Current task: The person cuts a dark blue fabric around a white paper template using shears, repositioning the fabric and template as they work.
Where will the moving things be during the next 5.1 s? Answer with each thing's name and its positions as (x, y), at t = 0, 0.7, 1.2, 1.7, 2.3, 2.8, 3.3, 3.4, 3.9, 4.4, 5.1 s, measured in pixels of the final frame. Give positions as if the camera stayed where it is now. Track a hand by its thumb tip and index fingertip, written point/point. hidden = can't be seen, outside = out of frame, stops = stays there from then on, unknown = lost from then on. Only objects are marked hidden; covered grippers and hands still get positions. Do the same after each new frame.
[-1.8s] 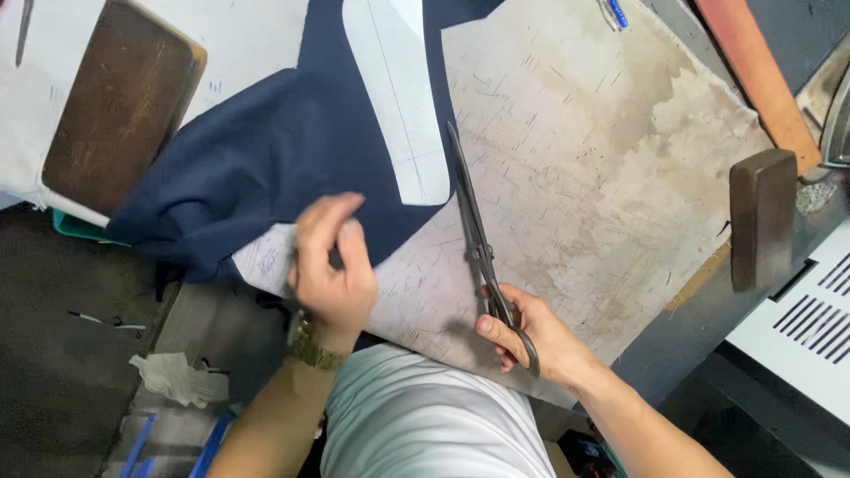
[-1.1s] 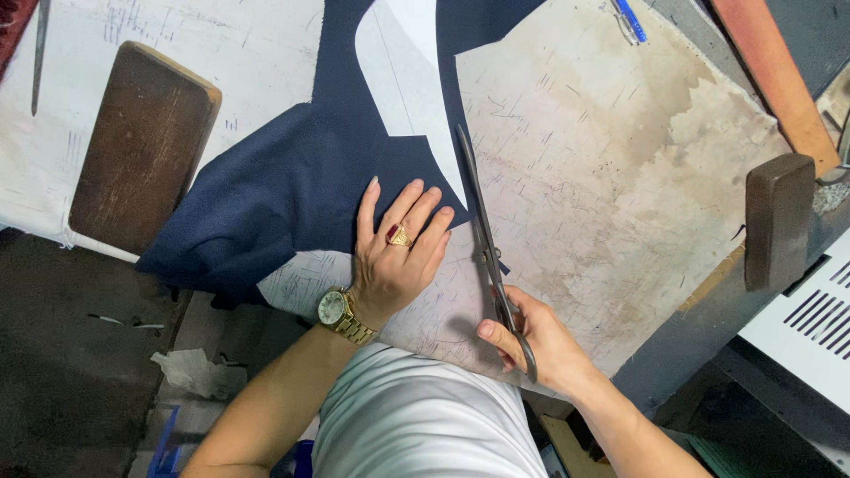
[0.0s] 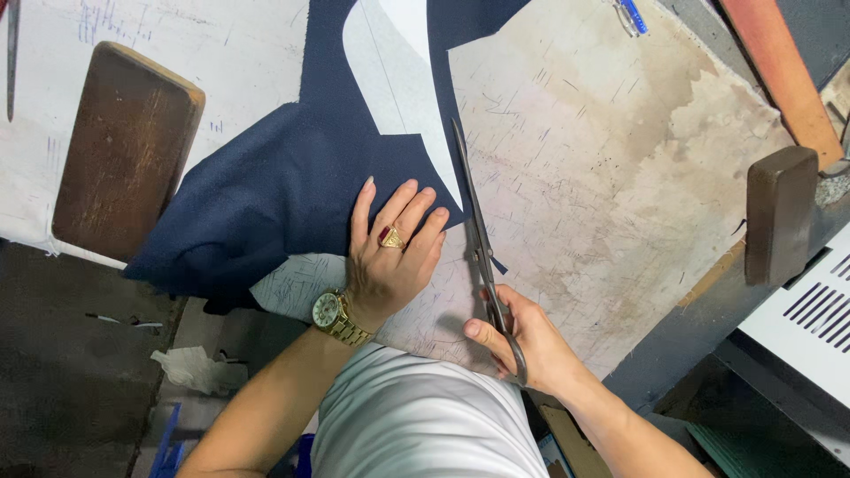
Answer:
large metal shears: (481, 252) (476, 224) (473, 224) (472, 225) (466, 201) (462, 201) (458, 192) (456, 185) (449, 179) (448, 173) (441, 168)
dark blue fabric: (303, 179) (299, 177) (299, 175) (298, 173) (300, 168) (300, 166) (300, 162) (299, 160) stops
left hand: (440, 222)/(445, 214) (437, 229)/(442, 211) (435, 227)/(440, 211) (434, 227)/(438, 208) (415, 225)/(414, 205) (414, 225)/(413, 204) (402, 224)/(399, 200) (400, 223)/(396, 199) (390, 221)/(386, 196) (377, 220)/(377, 192) (369, 217)/(374, 190)
right hand: (465, 323)/(474, 313) (457, 300)/(465, 277) (454, 297)/(462, 281) (450, 297)/(459, 283) (443, 275)/(450, 257) (435, 273)/(445, 261) (430, 270)/(438, 257) (427, 261)/(436, 248) (412, 249)/(424, 242) (415, 246)/(426, 238) (398, 235)/(412, 236)

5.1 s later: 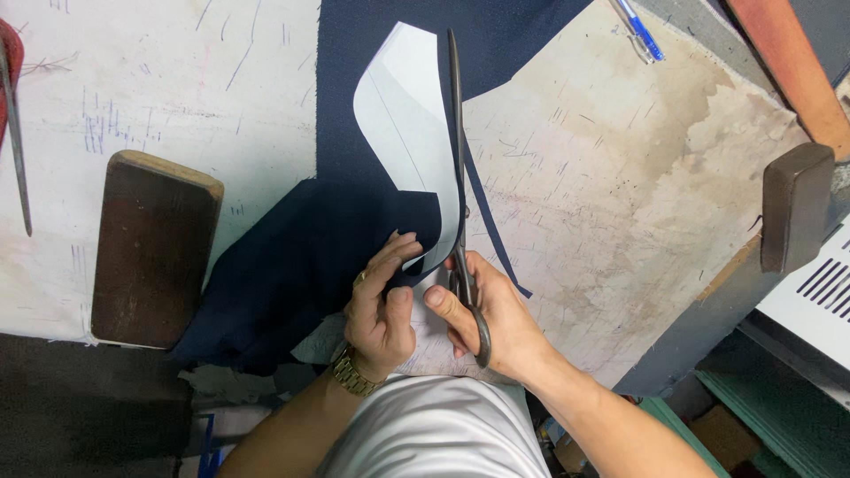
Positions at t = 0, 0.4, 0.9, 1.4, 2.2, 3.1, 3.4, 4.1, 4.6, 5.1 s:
large metal shears: (461, 212) (458, 213) (456, 205) (452, 205) (574, 149) (552, 100) (550, 100) stops
dark blue fabric: (323, 232) (322, 233) (321, 233) (323, 233) (330, 233) (347, 239) stops
white paper template: (409, 135) (408, 136) (406, 136) (404, 136) (409, 136) (410, 159) stops
left hand: (401, 285)/(402, 257) (399, 285)/(403, 257) (393, 287)/(396, 257) (391, 289)/(395, 258) (467, 272)/(474, 247) stops
right hand: (428, 290)/(437, 279) (422, 292)/(431, 284) (417, 283)/(425, 280) (411, 282)/(418, 289) (619, 225)/(605, 217) (628, 188)/(612, 162) (624, 192)/(631, 158) (620, 189)/(609, 165) (622, 185)/(595, 161) (621, 187)/(584, 160)

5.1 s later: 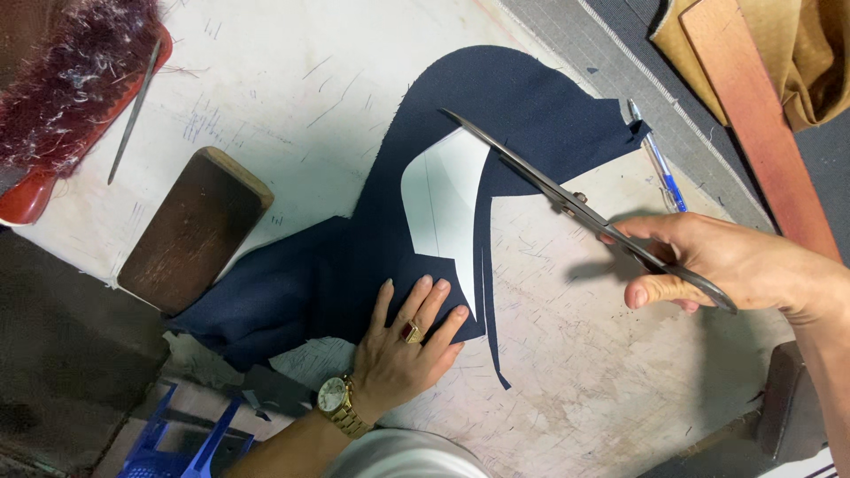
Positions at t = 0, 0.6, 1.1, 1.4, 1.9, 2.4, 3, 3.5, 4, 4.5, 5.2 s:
large metal shears: (572, 202) (569, 199) (570, 200) (557, 186) (547, 177) (640, 257) (646, 322) (655, 335) stops
dark blue fabric: (356, 262) (355, 260) (356, 259) (355, 259) (356, 260) (338, 243) (338, 243) (337, 243) (105, 274) (410, 103) (386, 109)
white paper template: (445, 210) (445, 207) (448, 201) (448, 201) (448, 204) (447, 158) (447, 158) (428, 149) (408, 391) (487, 328) (382, 310)
dark blue fabric offcut: hidden hidden hidden hidden hidden (532, 95) (186, 448) hidden hidden hidden hidden
left hand: (457, 338)/(462, 311) (457, 337)/(460, 310) (459, 338)/(462, 311) (459, 338)/(461, 308) (460, 337)/(463, 308) (483, 274)/(481, 234) (202, 397)/(205, 380) (227, 271)/(190, 226) outside (491, 338)/(524, 331) (318, 328)/(323, 296)
right hand: (621, 305)/(596, 267) (613, 301)/(606, 274) (615, 301)/(604, 272) (601, 290)/(590, 256) (584, 286)/(608, 255) (608, 355)/(617, 314) (626, 397)/(654, 370) (426, 163)/(517, 130) outside/(478, 374) (517, 392)/(554, 389) (416, 397)/(433, 385)

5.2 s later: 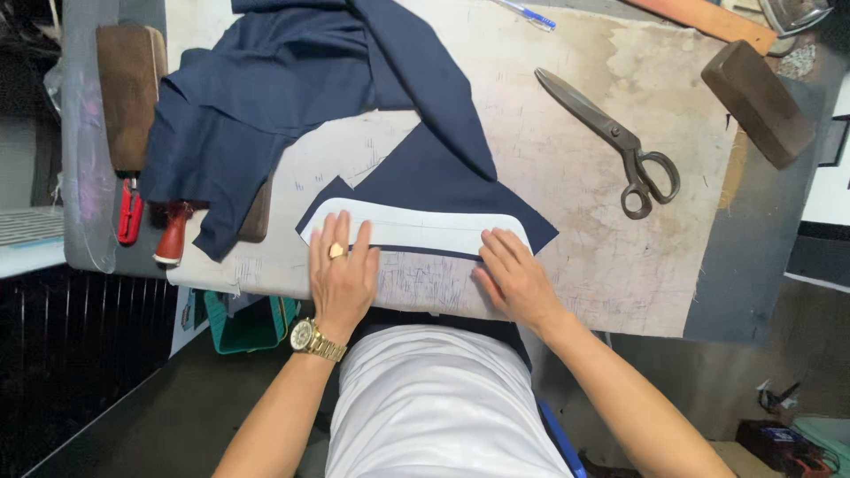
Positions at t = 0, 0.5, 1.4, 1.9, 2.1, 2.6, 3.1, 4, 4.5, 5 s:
large metal shears: (615, 134) (611, 135) (562, 314) (562, 305) (561, 303) (560, 302) (563, 301) (565, 283) (578, 274) (592, 260)
dark blue fabric: (345, 80) (391, 107) (454, 186) (457, 189) (460, 190) (461, 191) (457, 189) stops
left hand: (380, 250)/(371, 224) (512, 272)/(517, 252) (516, 285)/(517, 280) (517, 265)/(521, 274) stops
right hand: (475, 271)/(480, 251) (636, 192)/(632, 177) (592, 358)/(598, 387) (570, 351)/(562, 353) (569, 348)/(561, 348) (568, 345)/(559, 345) (572, 344)/(568, 352) (577, 325)/(575, 333) (599, 314)/(600, 322) (624, 295)/(635, 308)

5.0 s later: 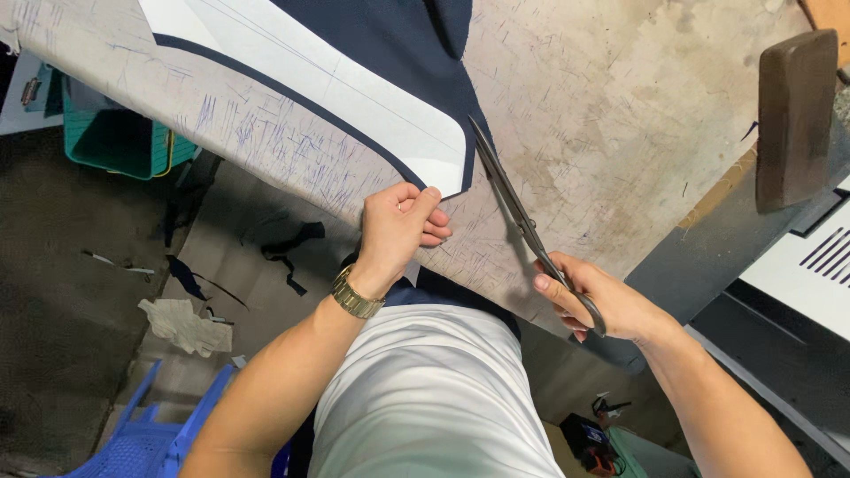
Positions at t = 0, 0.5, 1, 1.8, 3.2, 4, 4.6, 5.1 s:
large metal shears: (525, 226) (538, 213) (527, 191) (549, 172) (542, 146) (503, 131) (481, 117) (459, 112)
dark blue fabric: (405, 46) (400, 28) (406, 36) (406, 34) (402, 21) (400, 13) outside outside
white paper template: (329, 77) (328, 80) (342, 89) (338, 89) (333, 80) (330, 79) (318, 73) (310, 68)
left hand: (435, 192)/(439, 205) (434, 189)/(439, 204) (435, 186)/(441, 203) (428, 186)/(430, 215) (417, 163)/(374, 126) (415, 161)/(374, 126) (329, 102)/(279, 62) (332, 100)/(279, 62)
right hand: (536, 278)/(540, 295) (559, 266)/(564, 280) (549, 248)/(547, 248) (582, 229)/(605, 229) (584, 202)/(601, 199) (537, 190)/(543, 185) (520, 180)/(529, 175) (490, 172)/(503, 171)

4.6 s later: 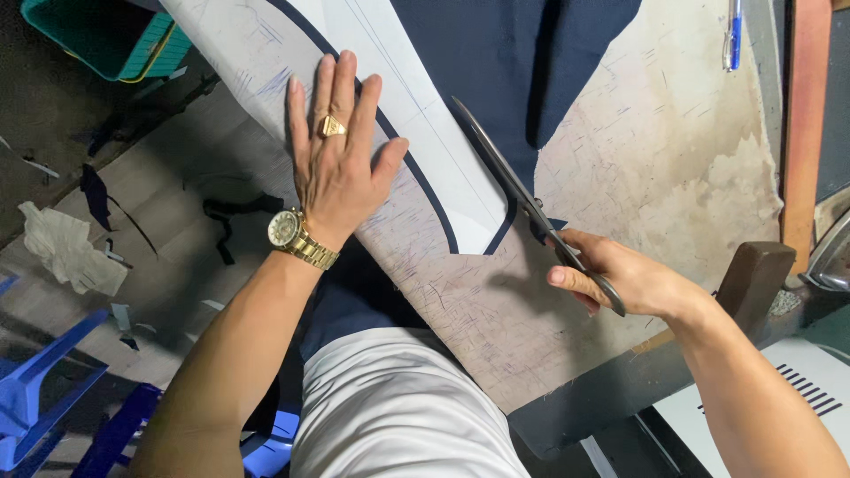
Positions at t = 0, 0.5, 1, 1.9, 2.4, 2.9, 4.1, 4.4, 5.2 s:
large metal shears: (531, 207) (517, 195) (510, 200) (488, 159) (486, 164) (473, 130) (457, 97) (458, 94) (477, 70)
dark blue fabric: (511, 66) (513, 63) (519, 58) (527, 43) (530, 43) (527, 26) (533, 17) (536, 13) (544, 4)
white paper template: (412, 106) (406, 98) (406, 90) (390, 79) (391, 80) (379, 72) stops
left hand: (408, 136)/(380, 79) (410, 134)/(380, 79) (408, 133)/(378, 78) (374, 74)/(340, 11) (372, 74)/(337, 14) (352, 64)/(324, 7) stops
right hand: (549, 280)/(549, 272) (531, 265)/(530, 261) (520, 266)/(535, 272) (492, 228)/(497, 229) (489, 232)/(503, 240) (472, 199)/(486, 203) (456, 169)/(480, 176) (458, 164)/(481, 174) (490, 141)/(507, 146)

